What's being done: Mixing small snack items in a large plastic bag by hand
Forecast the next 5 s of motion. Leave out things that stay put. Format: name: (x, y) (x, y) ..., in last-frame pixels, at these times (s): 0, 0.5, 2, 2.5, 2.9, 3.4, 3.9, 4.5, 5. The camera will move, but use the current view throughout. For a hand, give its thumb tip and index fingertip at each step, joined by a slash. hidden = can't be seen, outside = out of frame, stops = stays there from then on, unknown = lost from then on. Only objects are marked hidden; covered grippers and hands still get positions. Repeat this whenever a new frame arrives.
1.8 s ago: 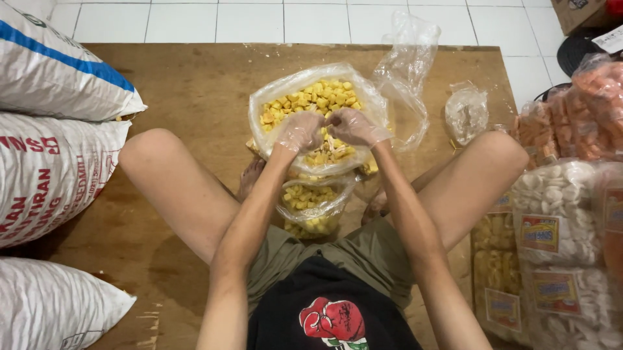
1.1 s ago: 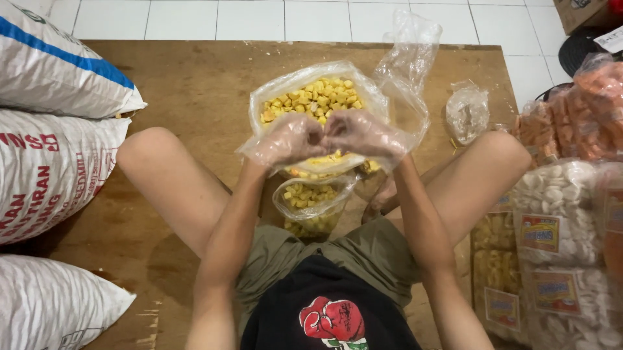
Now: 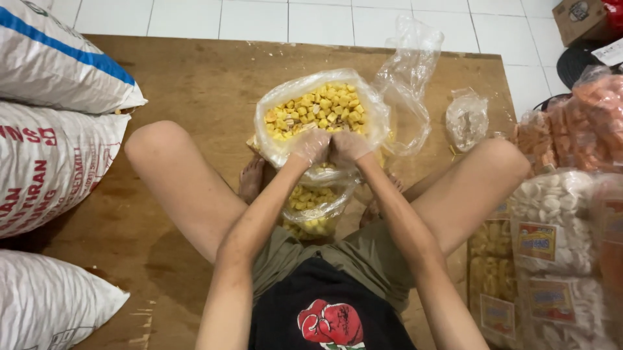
yellow and white snack pieces: (323, 124) (324, 123) (321, 129) (321, 128) (321, 126) (316, 143) (320, 128) stops
left hand: (325, 147)/(325, 146) (327, 134)/(326, 131) (309, 159)/(306, 154) (316, 159)/(313, 156) (325, 136)/(320, 130) (316, 176)/(314, 157) (316, 156)/(311, 142) (322, 165)/(322, 160) (327, 152)/(321, 149)
right hand: (331, 152)/(335, 148) (325, 139)/(326, 131) (331, 162)/(336, 158) (327, 159)/(324, 155) (324, 132)/(321, 125) (320, 162)/(321, 159) (336, 162)/(335, 150) (339, 162)/(342, 158) (325, 153)/(328, 152)

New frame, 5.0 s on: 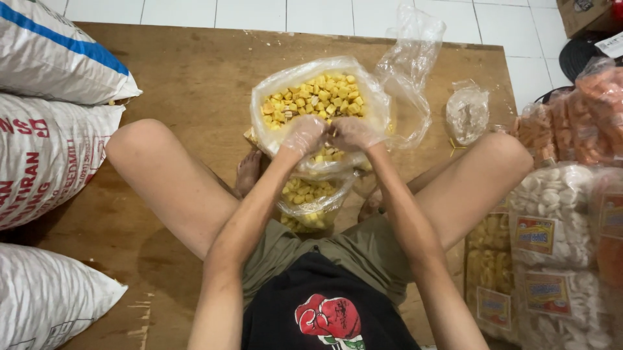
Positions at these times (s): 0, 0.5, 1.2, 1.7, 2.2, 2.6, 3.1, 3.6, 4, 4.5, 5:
yellow and white snack pieces: (323, 119) (324, 120) (317, 133) (320, 120) (317, 117) (317, 116) (317, 114) (317, 122) (317, 119) stops
left hand: (327, 143)/(321, 139) (331, 133)/(320, 131) (319, 174)/(311, 163) (319, 152)/(317, 145) (317, 152)/(314, 152) (318, 144)/(315, 140) (317, 126)/(314, 123) (317, 135)/(313, 137) (313, 137)/(312, 132) (311, 150)/(308, 143) (318, 140)/(315, 133)
right hand: (325, 144)/(328, 142) (321, 148)/(328, 143) (323, 190)/(327, 179) (326, 159)/(330, 150) (323, 154)/(328, 149) (319, 146)/(323, 141) (316, 130)/(318, 121) (318, 140)/(319, 131) (317, 149)/(314, 146) (324, 150)/(322, 148) (320, 139)/(322, 130)

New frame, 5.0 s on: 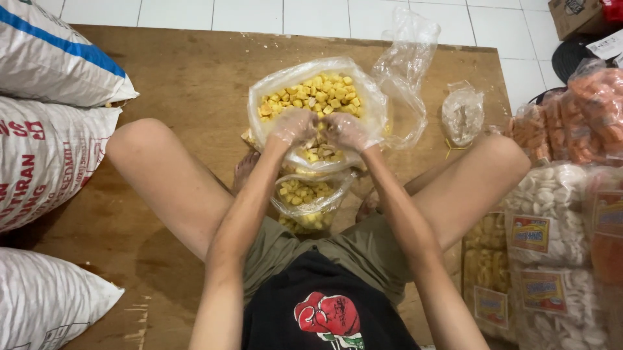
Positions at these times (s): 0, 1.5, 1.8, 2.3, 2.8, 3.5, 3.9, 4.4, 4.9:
left hand: (318, 139)/(315, 132) (319, 148)/(314, 152) (312, 158)/(314, 153) (321, 114)/(314, 116) (317, 153)/(308, 162) (306, 136)/(302, 123) (296, 141)/(293, 135) (295, 138)/(295, 134) (298, 137)/(299, 135)
right hand: (320, 137)/(322, 129) (321, 157)/(325, 155) (319, 154)/(322, 152) (310, 120)/(313, 99) (313, 166)/(312, 155) (323, 159)/(317, 151) (333, 145)/(330, 140) (330, 139)/(332, 139) (333, 137)/(333, 139)

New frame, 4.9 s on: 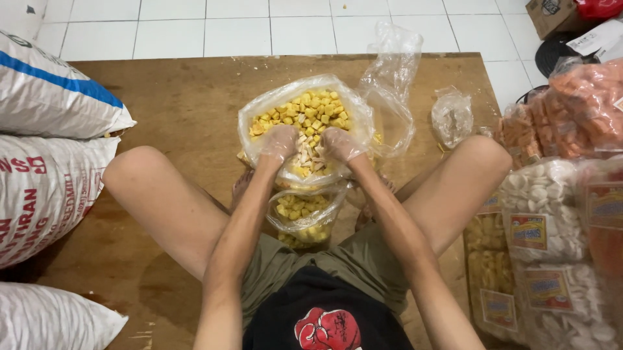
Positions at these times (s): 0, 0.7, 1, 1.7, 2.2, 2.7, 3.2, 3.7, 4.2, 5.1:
left hand: (292, 152)/(293, 150) (310, 135)/(310, 126) (314, 148)/(309, 143) (308, 170)/(304, 167) (296, 162)/(293, 158) (298, 158)/(296, 160) (302, 139)/(299, 139) (297, 123)/(291, 113) (291, 153)/(285, 146) (298, 151)/(298, 148)
right hand: (326, 149)/(326, 151) (313, 134)/(310, 126) (318, 151)/(310, 140) (311, 173)/(309, 165) (312, 170)/(313, 158) (301, 171)/(310, 163) (306, 139)/(306, 137) (311, 125)/(306, 107) (310, 168)/(310, 159) (307, 155)/(306, 144)

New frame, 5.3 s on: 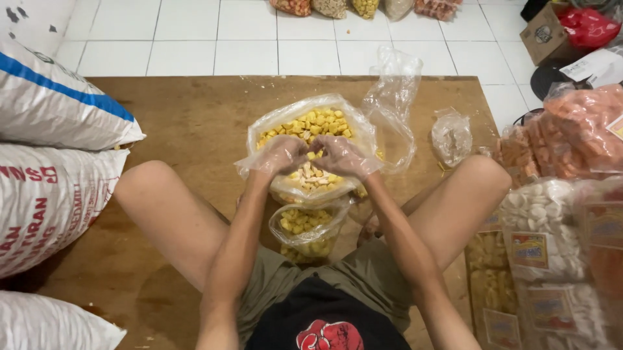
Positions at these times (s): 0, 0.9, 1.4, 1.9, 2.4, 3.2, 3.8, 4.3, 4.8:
left hand: (305, 166)/(306, 163) (302, 204)/(303, 188) (291, 170)/(289, 159) (296, 161)/(295, 157) (316, 159)/(313, 158) (320, 219)/(308, 213) (308, 172)/(307, 163) (304, 167)/(306, 162) (312, 161)/(308, 154)
right hand: (309, 168)/(308, 158) (314, 219)/(317, 217) (326, 160)/(322, 149) (321, 164)/(319, 158) (312, 160)/(308, 154) (317, 220)/(317, 213) (328, 162)/(329, 159) (317, 170)/(317, 164) (308, 161)/(310, 155)

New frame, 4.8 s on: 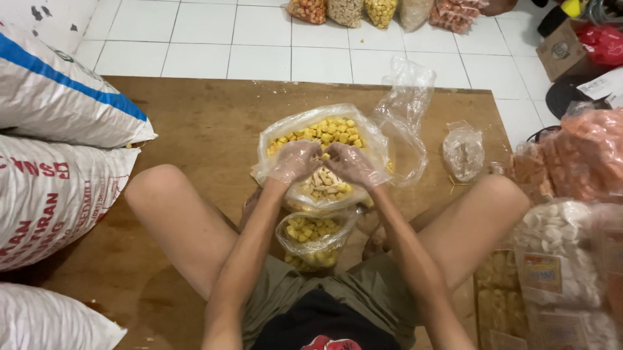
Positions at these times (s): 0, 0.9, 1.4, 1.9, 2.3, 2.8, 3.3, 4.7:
yellow and white snack pieces: (321, 156) (318, 168) (318, 159) (317, 158) (316, 160) (315, 158) (316, 154) (321, 168)
left hand: (322, 168)/(318, 161) (319, 220)/(314, 216) (322, 183)/(315, 179) (302, 177)/(293, 166) (303, 183)/(300, 170) (301, 173)/(303, 167) (298, 159)/(299, 161) (320, 191)/(317, 186)
right hand: (318, 168)/(320, 162) (328, 222)/(330, 221) (319, 183)/(321, 180) (325, 179)/(331, 170) (325, 179)/(328, 170) (318, 177)/(318, 167) (312, 170)/(308, 163) (322, 201)/(324, 191)

